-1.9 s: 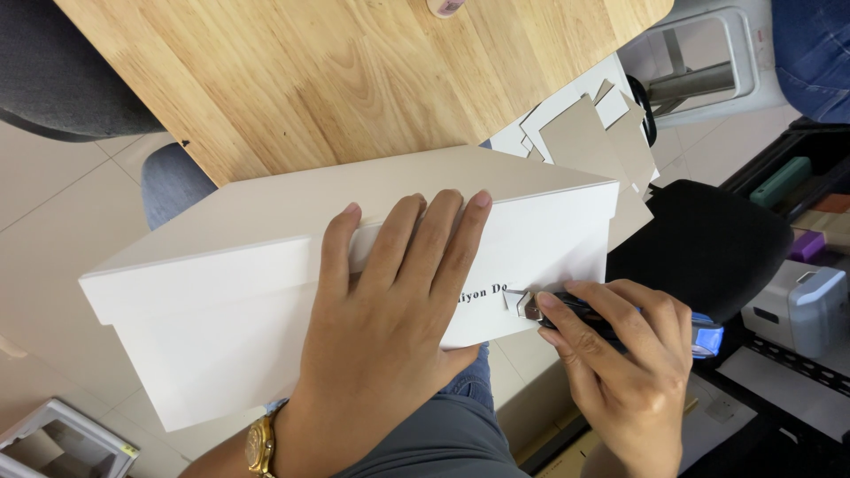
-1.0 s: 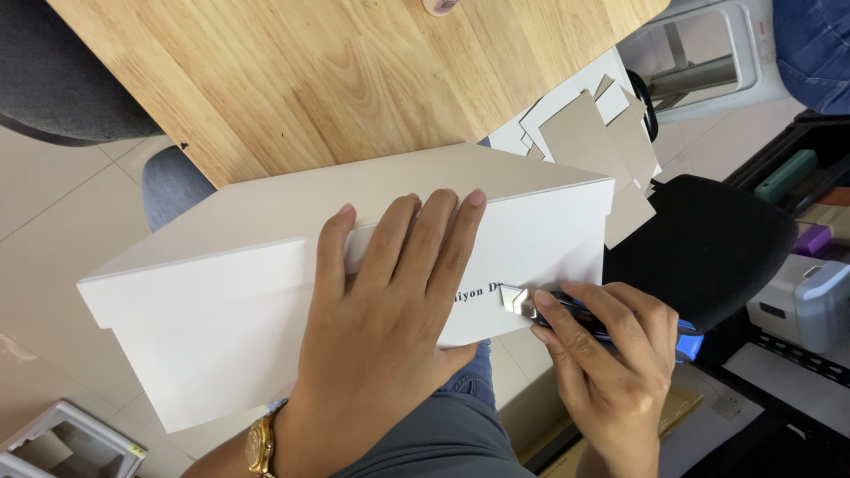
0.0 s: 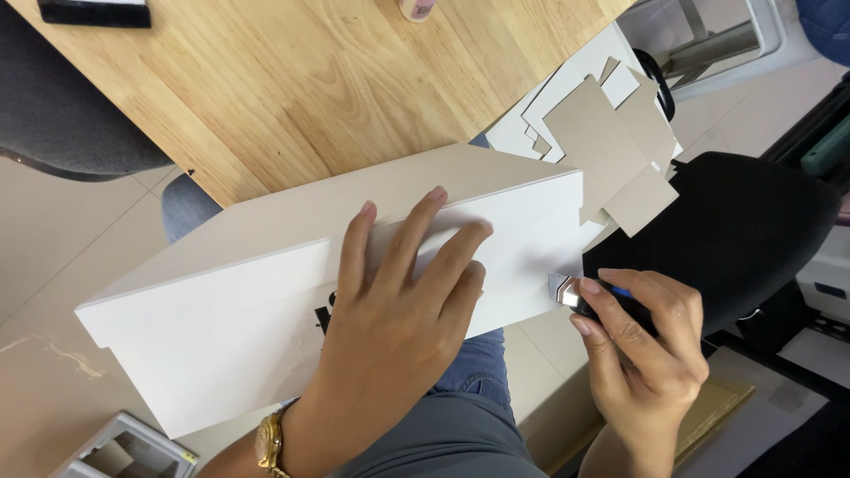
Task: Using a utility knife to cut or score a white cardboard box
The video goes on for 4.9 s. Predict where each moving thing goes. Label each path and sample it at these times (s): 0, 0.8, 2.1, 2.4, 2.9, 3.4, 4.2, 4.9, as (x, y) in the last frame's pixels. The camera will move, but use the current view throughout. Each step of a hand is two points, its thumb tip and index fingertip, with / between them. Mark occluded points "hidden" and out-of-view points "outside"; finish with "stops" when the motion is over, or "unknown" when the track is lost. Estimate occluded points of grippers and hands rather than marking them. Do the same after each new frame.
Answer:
blue and black utility knife: (618, 307) (603, 312) (589, 318) (590, 319) (588, 317) (587, 320) (613, 317) (619, 314)
left hand: (463, 261)/(457, 288) (467, 249)/(458, 264) outside/(5, 300) (493, 361)/(439, 217) (463, 329)/(423, 209) (467, 326)/(426, 212) (493, 277)/(463, 290) (461, 282)/(445, 303)
right hand: (580, 303)/(586, 286) (535, 312)/(535, 285) (516, 318)/(514, 292) (517, 319)/(517, 290) (516, 316)/(517, 288) (514, 318)/(519, 291) (564, 312)/(571, 291) (568, 308)/(576, 287)

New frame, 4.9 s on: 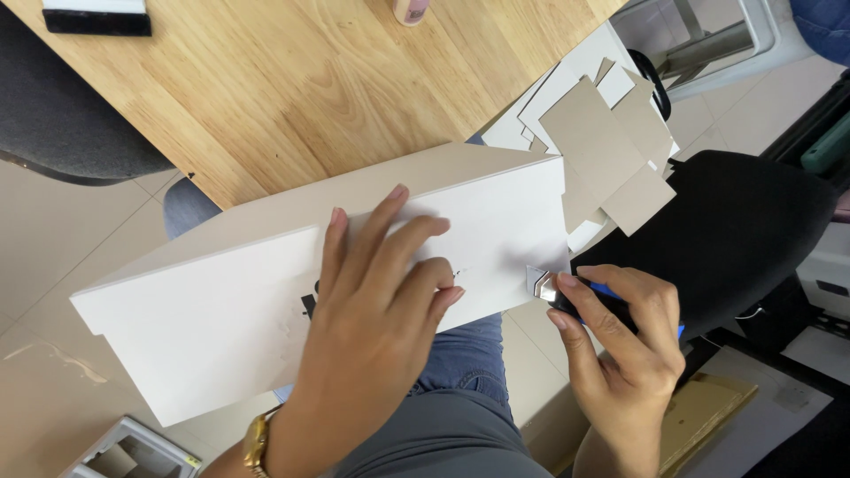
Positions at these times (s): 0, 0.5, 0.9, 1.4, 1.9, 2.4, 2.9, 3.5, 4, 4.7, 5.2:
blue and black utility knife: (604, 305) (580, 301) (572, 303) (571, 303) (571, 304) (571, 308) (575, 309) (572, 309) (585, 314) (609, 315) (593, 315)
left hand: (448, 275)/(433, 296) (138, 453)/(89, 403) (81, 360)/(42, 328) (454, 339)/(398, 221) (447, 327)/(400, 221) (449, 328)/(400, 221) (452, 326)/(403, 224) (454, 326)/(402, 221) (467, 309)/(436, 248) (460, 257)/(450, 275) unknown
right hand: (556, 301)/(563, 280) (510, 305)/(508, 281) (503, 306)/(499, 281) (503, 305)/(499, 276) (502, 304)/(500, 275) (502, 308)/(502, 280) (505, 308)/(504, 278) (505, 307)/(503, 278) (535, 309)/(534, 284) (559, 309)/(567, 283) (544, 310)/(548, 285)

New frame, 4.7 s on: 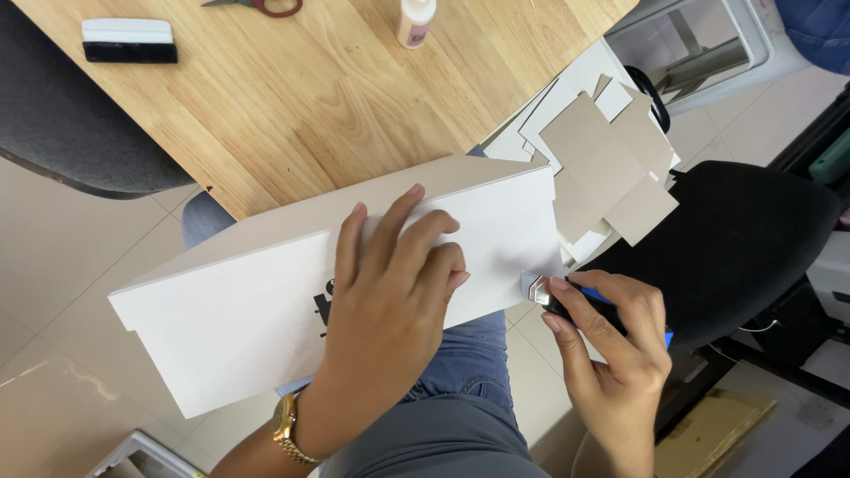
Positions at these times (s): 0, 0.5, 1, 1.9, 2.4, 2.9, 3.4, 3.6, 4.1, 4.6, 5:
white cardboard box with black logo: (351, 272) (349, 275) (349, 275) (353, 266) (356, 254) (358, 253) (348, 253) (357, 252) (348, 251) (335, 249) (331, 251)
blue and black utility knife: (596, 312) (580, 311) (559, 325) (536, 339) (441, 309) (430, 320) (427, 315) (427, 313) (427, 312) (439, 317) (443, 340)
right hand: (550, 307)/(556, 282) (535, 309)/(538, 283) (515, 322)/(515, 294) (496, 333)/(495, 308) (397, 315)/(380, 291) (399, 326)/(395, 301) (397, 323)/(396, 297) (395, 322)/(396, 298) (392, 320)/(388, 297) (404, 328)/(406, 304) (403, 350)/(405, 328)

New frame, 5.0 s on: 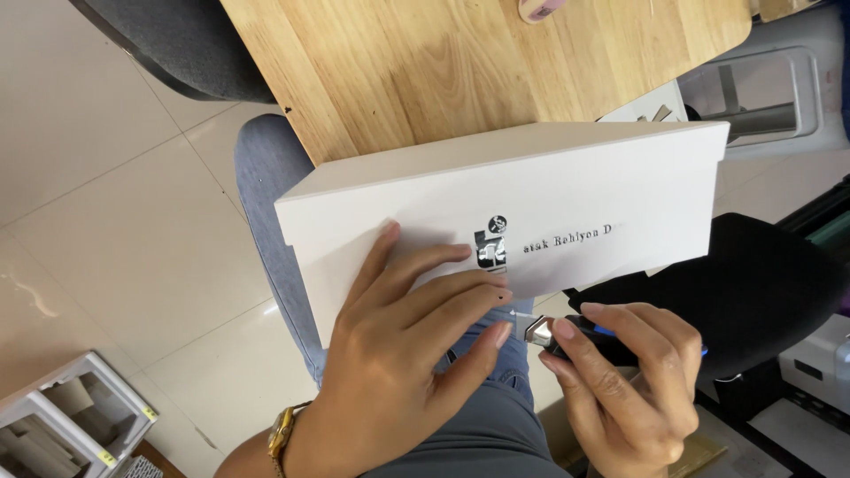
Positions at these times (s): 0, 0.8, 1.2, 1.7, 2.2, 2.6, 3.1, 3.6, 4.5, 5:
white cardboard box with black logo: (498, 222) (508, 243) (508, 243) (508, 243) (508, 243) (508, 243) (508, 243) (508, 243) (508, 243) (494, 233)
blue and black utility knife: (607, 343) (614, 350) (593, 342) (591, 342) (597, 344) (595, 341) (593, 339) (593, 336) (667, 305) (701, 300)
left hand: (501, 319)/(503, 299) (361, 282)/(380, 268) (121, 286)/(134, 285) (61, 281)/(143, 325) (138, 346)/(138, 354) (135, 333)/(136, 358) (129, 374)/(146, 356) (115, 331)/(145, 323) (115, 254)/(122, 287) (538, 296)/(516, 190)
right hand: (546, 343)/(562, 321) (551, 349)/(565, 328) (545, 340)/(557, 318) (548, 338)/(557, 320) (554, 337)/(562, 321) (550, 335)/(559, 318) (549, 335)/(559, 317) (549, 331)/(561, 314) (623, 299)/(646, 276) (634, 283)/(647, 264)

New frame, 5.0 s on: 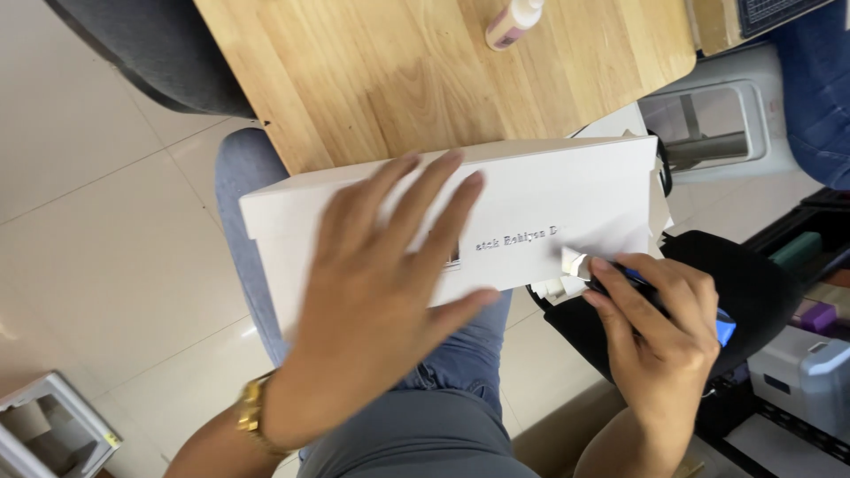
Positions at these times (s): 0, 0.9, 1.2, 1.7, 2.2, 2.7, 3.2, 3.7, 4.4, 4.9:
white cardboard box with black logo: (454, 228) (455, 210) (457, 209) (458, 212) (459, 212) (462, 212) (470, 211) (479, 208) stops
blue and black utility knife: (648, 295) (642, 265) (644, 267) (642, 271) (639, 276) (633, 284) (628, 293) (628, 300) (633, 296) (633, 294)
left hand: (496, 288)/(471, 186) (548, 262)/(522, 144) (553, 259)/(523, 146) (539, 275)/(523, 148) (534, 285)/(524, 148) (538, 287)/(525, 148) (555, 273)/(524, 153) stops

